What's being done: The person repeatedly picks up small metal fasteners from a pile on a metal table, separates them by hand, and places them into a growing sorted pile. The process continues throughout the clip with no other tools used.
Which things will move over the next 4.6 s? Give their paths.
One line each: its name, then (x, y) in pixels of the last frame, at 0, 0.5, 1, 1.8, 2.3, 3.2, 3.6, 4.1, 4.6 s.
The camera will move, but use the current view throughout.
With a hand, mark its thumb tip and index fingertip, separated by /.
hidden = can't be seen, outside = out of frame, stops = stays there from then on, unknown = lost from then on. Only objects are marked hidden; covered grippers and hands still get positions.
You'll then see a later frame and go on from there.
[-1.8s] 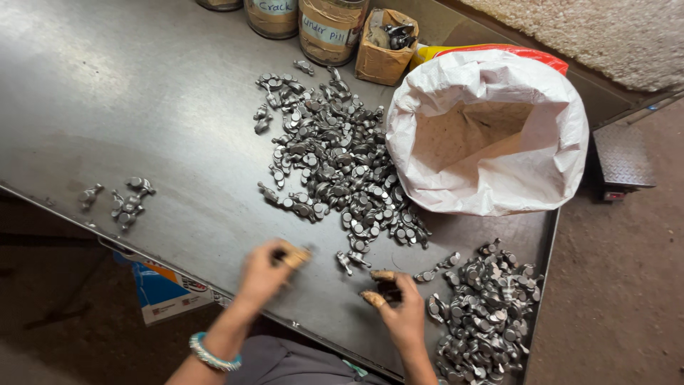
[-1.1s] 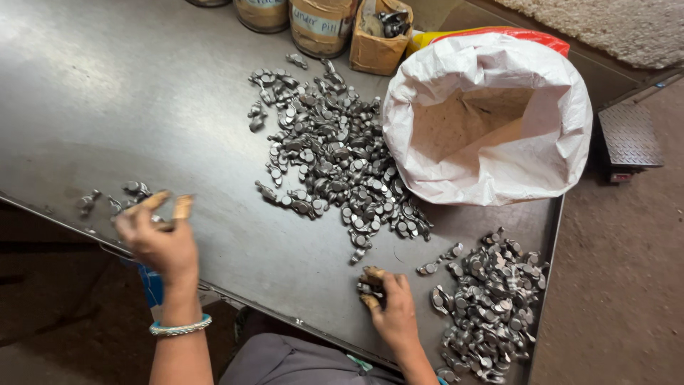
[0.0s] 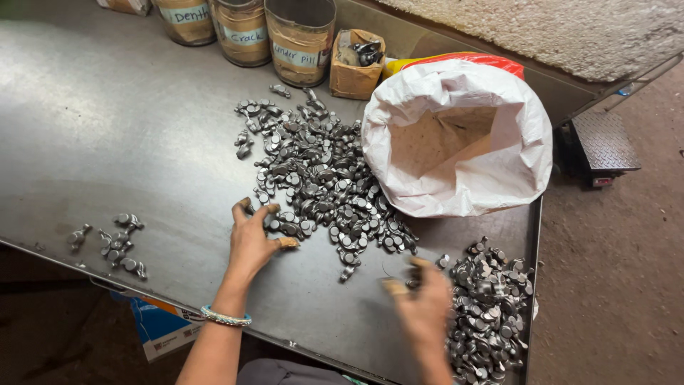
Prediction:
small metal fastener: (347, 273) (371, 287) (475, 288) hidden hidden hidden hidden hidden hidden
handful of metal fasteners: hidden hidden hidden hidden hidden (388, 264) (422, 292) hidden hidden
left hand: (293, 242)/(272, 205) (304, 267)/(288, 241) (333, 296)/(323, 270) (338, 293)/(326, 253) (338, 293)/(326, 253) (373, 261)/(382, 247) (344, 291)/(353, 258) (335, 296)/(327, 246) (331, 276)/(329, 239)
right hand: (389, 284)/(413, 262) (359, 292)/(380, 263) (464, 289)/(474, 277) (411, 306)/(402, 286) (419, 314)/(416, 294) (383, 275)/(394, 248) (416, 297)/(418, 283) (388, 291)/(384, 271) (385, 337)/(397, 307)

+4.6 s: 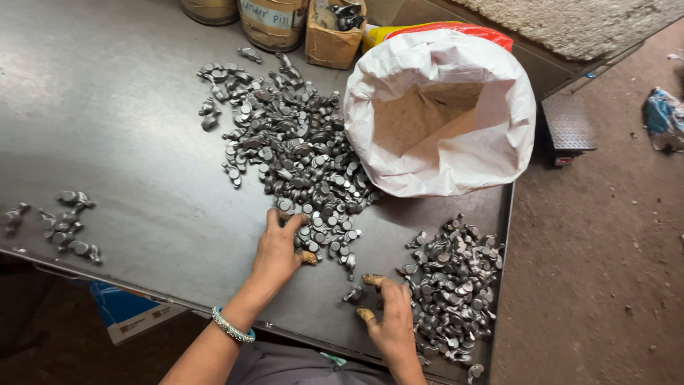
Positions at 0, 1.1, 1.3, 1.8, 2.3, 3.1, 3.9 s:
small metal fastener: hidden (350, 262) (372, 263) (370, 286) (465, 274) hidden hidden
small metal fastener: hidden hidden hidden hidden hidden (356, 282) (443, 263)
left hand: (308, 254)/(305, 217) (319, 262)/(312, 231) (321, 268)/(313, 239) (354, 296)/(349, 272) (325, 266)/(312, 239) (353, 293)/(351, 270) (326, 268)/(319, 238)
right hand: (362, 312)/(374, 283) (340, 269)/(358, 250) (354, 270)/(366, 251) (378, 297)/(390, 271) (446, 267)/(461, 258) (368, 290)/(373, 266) (422, 262)/(434, 248)

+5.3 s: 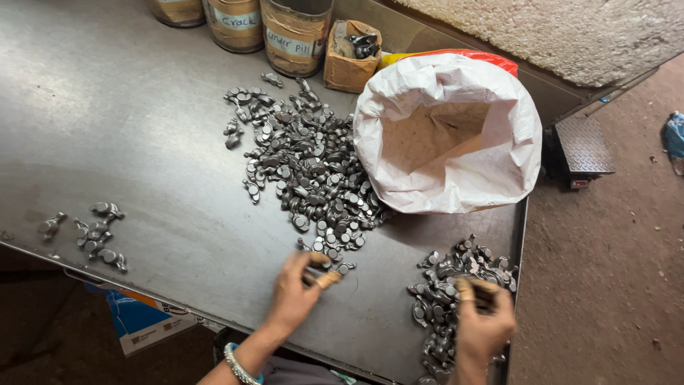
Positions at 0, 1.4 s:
small metal fastener: (315, 274) (374, 297)
left hand: (334, 276)/(326, 262) (360, 293)/(362, 286)
right hand: (457, 281)/(468, 280) (388, 303)/(390, 293)

